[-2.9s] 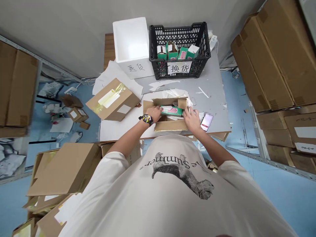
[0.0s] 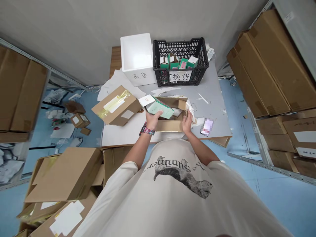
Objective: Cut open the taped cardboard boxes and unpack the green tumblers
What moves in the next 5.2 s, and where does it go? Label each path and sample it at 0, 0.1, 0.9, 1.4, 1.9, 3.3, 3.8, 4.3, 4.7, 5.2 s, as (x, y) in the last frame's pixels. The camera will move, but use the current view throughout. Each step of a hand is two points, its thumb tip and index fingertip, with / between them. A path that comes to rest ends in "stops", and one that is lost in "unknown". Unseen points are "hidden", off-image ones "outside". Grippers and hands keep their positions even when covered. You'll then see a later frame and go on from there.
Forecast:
open cardboard shipping box: (170, 115) (171, 115) (165, 110) stops
green tumbler retail box: (160, 109) (158, 108) (165, 102) (163, 104) (164, 106) (164, 130) (166, 128) (165, 126) (161, 129) (163, 130)
light green tumbler: hidden hidden hidden hidden hidden hidden hidden (162, 127) (162, 116) (153, 113)
left hand: (163, 110)/(155, 103) (160, 108)/(155, 104) (163, 113)/(166, 105) (160, 114)/(160, 102) (156, 117)/(157, 104) (166, 135)/(164, 125) (164, 134)/(165, 127) (164, 133)/(164, 122) (157, 132)/(156, 116) (148, 121)/(158, 114)
right hand: (185, 116)/(187, 109) (186, 114)/(189, 108) (163, 113)/(170, 98) (163, 109)/(168, 94) (160, 103)/(169, 89) (163, 133)/(163, 128) (164, 131)/(165, 128) (161, 129)/(163, 125) (165, 112)/(171, 105) (150, 102)/(156, 93)

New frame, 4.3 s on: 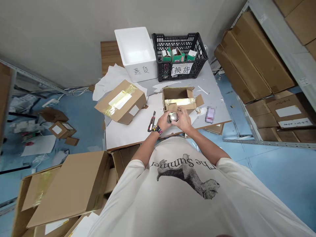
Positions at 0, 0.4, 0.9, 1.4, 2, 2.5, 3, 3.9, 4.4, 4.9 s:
light green tumbler: (174, 117) (180, 103) (173, 100) (172, 98) (174, 96) (175, 94) (181, 93) (192, 102) (182, 109) (184, 108)
left hand: (175, 123)/(173, 114) (173, 121)/(168, 106) (171, 107)/(175, 102) (164, 101)/(174, 104) (167, 101)/(171, 99) (175, 101)/(170, 95) (182, 101)/(176, 96) (173, 124)/(172, 116) (178, 124)/(169, 116) (178, 122)/(171, 113)
right hand: (173, 120)/(174, 116) (185, 97)/(187, 91) (175, 86)/(172, 81) (177, 86)/(169, 85) (178, 87)/(173, 86) (182, 86)/(177, 81) (191, 83)/(186, 77) (201, 98)/(201, 90) (188, 108)/(188, 98) (185, 111)/(185, 100)

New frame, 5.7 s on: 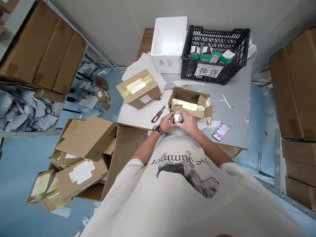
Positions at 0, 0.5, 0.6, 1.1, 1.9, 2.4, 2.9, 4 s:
green tumbler retail box: (175, 119) (175, 119) (176, 120) (175, 120) (175, 119) (175, 119) (175, 119) (203, 42)
left hand: (178, 124)/(176, 113) (178, 125)/(176, 113) (178, 125)/(175, 113) (178, 125)/(172, 117) (176, 125)/(173, 117) (174, 125)/(172, 112) (176, 125)/(175, 114) (197, 57)/(199, 32)
right hand: (177, 121)/(178, 114) (175, 122)/(177, 118) (175, 122)/(176, 119) (176, 120)/(177, 118) (180, 119)/(179, 113) (183, 123)/(178, 117) (178, 125)/(177, 118) (197, 56)/(203, 34)

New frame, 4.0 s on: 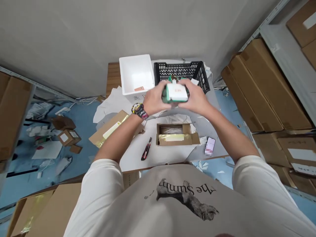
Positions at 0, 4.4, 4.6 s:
open cardboard shipping box: (175, 135) (168, 142) (168, 141)
green tumbler retail box: (176, 93) (164, 77) (164, 77)
left hand: (175, 105)/(170, 86) (159, 147)/(164, 133) (161, 147)/(164, 130)
right hand: (174, 104)/(174, 87) (197, 127)/(195, 126) (190, 130)/(187, 129)

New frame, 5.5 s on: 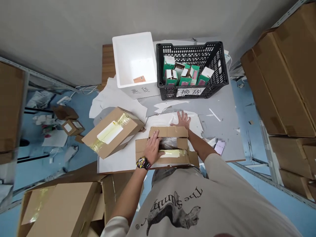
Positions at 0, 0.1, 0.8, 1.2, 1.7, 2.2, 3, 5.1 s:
open cardboard shipping box: (168, 147) (167, 147) (168, 146) (167, 146) (167, 146) (166, 144) (169, 141) (188, 144)
torn white paper scraps: (179, 120) (177, 119) (175, 127) (167, 140) (169, 140) (169, 142) (169, 142) hidden
small white paper scrap: hidden hidden (184, 110) (184, 110) (184, 110) (203, 112) (198, 137) hidden
left hand: (162, 151)/(163, 140) (162, 151)/(163, 141) (165, 151)/(163, 131) (164, 151)/(164, 133) (160, 150)/(164, 146) (158, 149)/(163, 136) (161, 147)/(164, 134) unknown
right hand: (172, 123)/(177, 112) (171, 124)/(174, 113) (182, 124)/(179, 124) (166, 151)/(166, 147) (177, 123)/(177, 126) (203, 116)/(202, 115) (193, 136)/(191, 133) (209, 156)/(203, 153)

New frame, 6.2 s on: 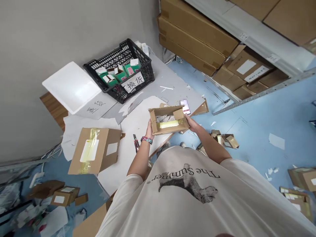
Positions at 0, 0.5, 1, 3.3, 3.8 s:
open cardboard shipping box: (168, 120) (215, 126) (249, 144) hidden hidden
sealed cardboard box with yellow tape: (95, 151) (95, 151) (95, 151) (145, 120) (150, 119)
left hand: (151, 116)/(158, 118) (202, 114)/(204, 119) (236, 114)/(230, 112) (142, 132)/(133, 130) (140, 130)/(134, 128)
right hand: (184, 113)/(180, 118) (237, 128)/(228, 130) (304, 158)/(293, 152) (165, 112)/(164, 109) (166, 110)/(164, 109)

